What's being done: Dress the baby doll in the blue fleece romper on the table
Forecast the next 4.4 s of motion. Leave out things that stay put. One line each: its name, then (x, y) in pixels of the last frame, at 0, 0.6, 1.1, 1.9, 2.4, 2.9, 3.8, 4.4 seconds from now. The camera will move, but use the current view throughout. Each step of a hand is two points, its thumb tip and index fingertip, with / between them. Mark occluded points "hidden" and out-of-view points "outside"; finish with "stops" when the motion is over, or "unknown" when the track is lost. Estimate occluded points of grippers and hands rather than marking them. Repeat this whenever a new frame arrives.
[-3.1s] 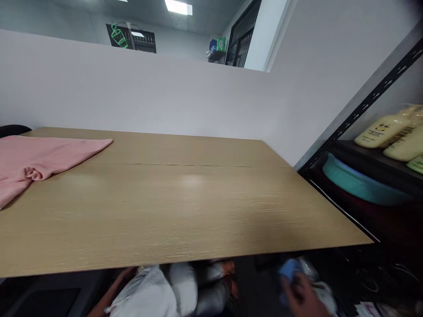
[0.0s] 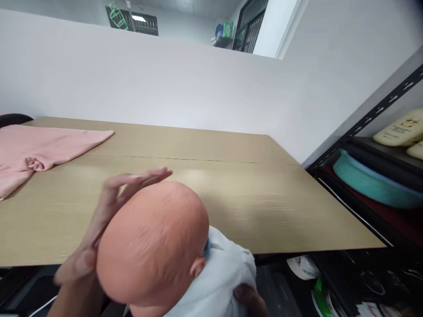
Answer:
baby doll in white outfit: hidden (187, 252) (187, 235) (189, 184) (194, 175) (194, 175) (194, 173) (194, 170)

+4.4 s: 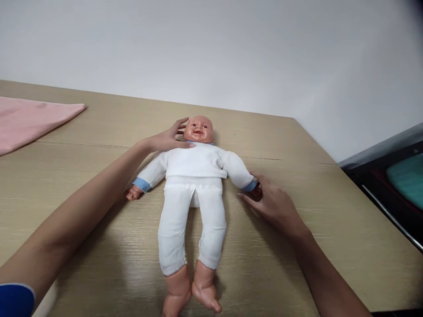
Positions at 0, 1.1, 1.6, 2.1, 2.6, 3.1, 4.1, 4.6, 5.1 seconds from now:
left hand: (193, 148)/(190, 119) outside outside/(210, 308) unknown
right hand: (242, 193)/(248, 178) outside (264, 307)/(254, 296) unknown

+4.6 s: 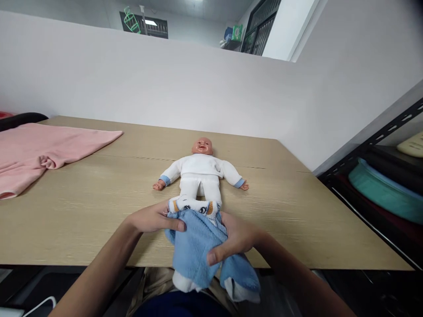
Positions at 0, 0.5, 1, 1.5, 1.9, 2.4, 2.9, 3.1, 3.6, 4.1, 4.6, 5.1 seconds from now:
blue fleece romper: (202, 247) (200, 240) (196, 251) (194, 262) (194, 263) (194, 257) (198, 236) (198, 235) (200, 227) (208, 226) (215, 225) (213, 227)
left hand: (188, 229)/(204, 217) (175, 245)/(201, 219) (192, 234)/(186, 235) (182, 242)/(178, 252) (182, 251)/(184, 236) (179, 242)/(182, 226) (181, 222)/(184, 211) (179, 221)/(181, 212) (175, 223)/(175, 212) (195, 196)/(199, 185) (209, 222)/(220, 214) (216, 211)/(225, 212)
right hand: (204, 264)/(190, 227) (203, 227)/(193, 221) (201, 229)/(197, 220) (195, 248)/(186, 236) (195, 248)/(195, 234) (202, 248)/(194, 218) (199, 233)/(191, 218) (194, 232)/(191, 218) (194, 226)/(198, 217) (221, 201)/(225, 201) (234, 204)/(234, 211) (222, 254)/(213, 227)

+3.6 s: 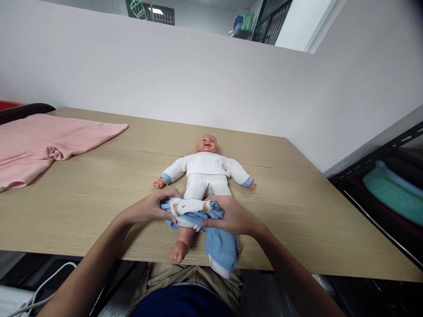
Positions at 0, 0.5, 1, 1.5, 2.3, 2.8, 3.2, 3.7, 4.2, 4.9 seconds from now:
blue fleece romper: (206, 225) (215, 226) (222, 225) (220, 227) (218, 219) (221, 220) (220, 223) (221, 235) (221, 234) (217, 224)
left hand: (180, 220)/(180, 209) (203, 194)/(206, 182) (216, 222)/(228, 214) (224, 211)/(233, 211) (219, 211)/(222, 216) (224, 222)/(223, 222) (222, 226)/(232, 219) (222, 227)/(226, 213) (223, 227)/(228, 208) (218, 219)/(230, 207)
right hand: (201, 225)/(204, 215) (230, 201)/(233, 201) (243, 205)/(242, 211) (230, 257)/(220, 227) (224, 234)/(223, 209) (236, 234)/(229, 221) (241, 224)/(238, 213) (238, 245)/(236, 231) (233, 244)/(235, 229) (234, 237)/(243, 223)

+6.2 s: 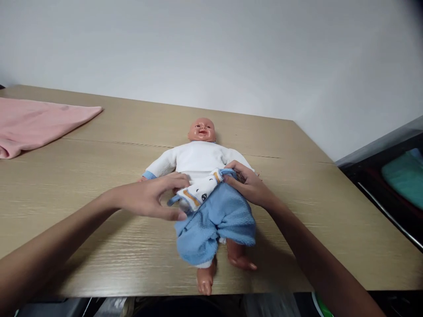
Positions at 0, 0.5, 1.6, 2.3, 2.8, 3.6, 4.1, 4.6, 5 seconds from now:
blue fleece romper: (213, 216) (207, 205) (203, 180) (204, 183) (204, 189) (206, 179) (208, 188) stops
left hand: (187, 216)/(190, 200) (191, 174)/(192, 176) (191, 152)/(186, 156) (183, 160)/(186, 154) (177, 178)/(182, 168) (184, 163)/(187, 159) (182, 163)/(189, 160) (180, 154)/(181, 158) (180, 154)/(180, 156)
right hand: (222, 176)/(222, 177) (230, 169)/(231, 170) (221, 155)/(222, 158) (228, 158)/(221, 155) (230, 180)/(225, 175) unknown

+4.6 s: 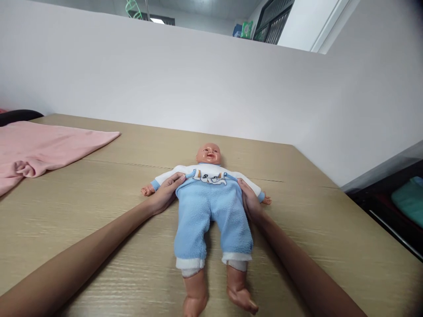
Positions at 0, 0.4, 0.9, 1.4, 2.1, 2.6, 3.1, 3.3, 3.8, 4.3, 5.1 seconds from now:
blue fleece romper: (211, 211) (212, 214) (209, 210) (204, 206) (204, 206) (201, 209) (201, 209) (202, 212) (207, 214) (211, 214) (215, 213)
left hand: (187, 177)/(187, 181) (187, 177)/(186, 179) (181, 174)/(180, 176) (180, 174)/(181, 175) (183, 179)/(184, 181) (174, 187)/(173, 184) (172, 167)/(170, 170) (173, 165)/(172, 168) (178, 167)/(176, 168) (190, 167)/(189, 169) unknown
right hand: (229, 183)/(228, 178) (237, 180)/(234, 183) (196, 158)/(194, 160) (181, 179)/(169, 178) (179, 178)/(168, 173) (188, 169)/(177, 164) (180, 159)/(177, 163) (180, 170)/(186, 169) (188, 168)/(191, 162) (191, 164)/(191, 163) (200, 163)/(200, 163)

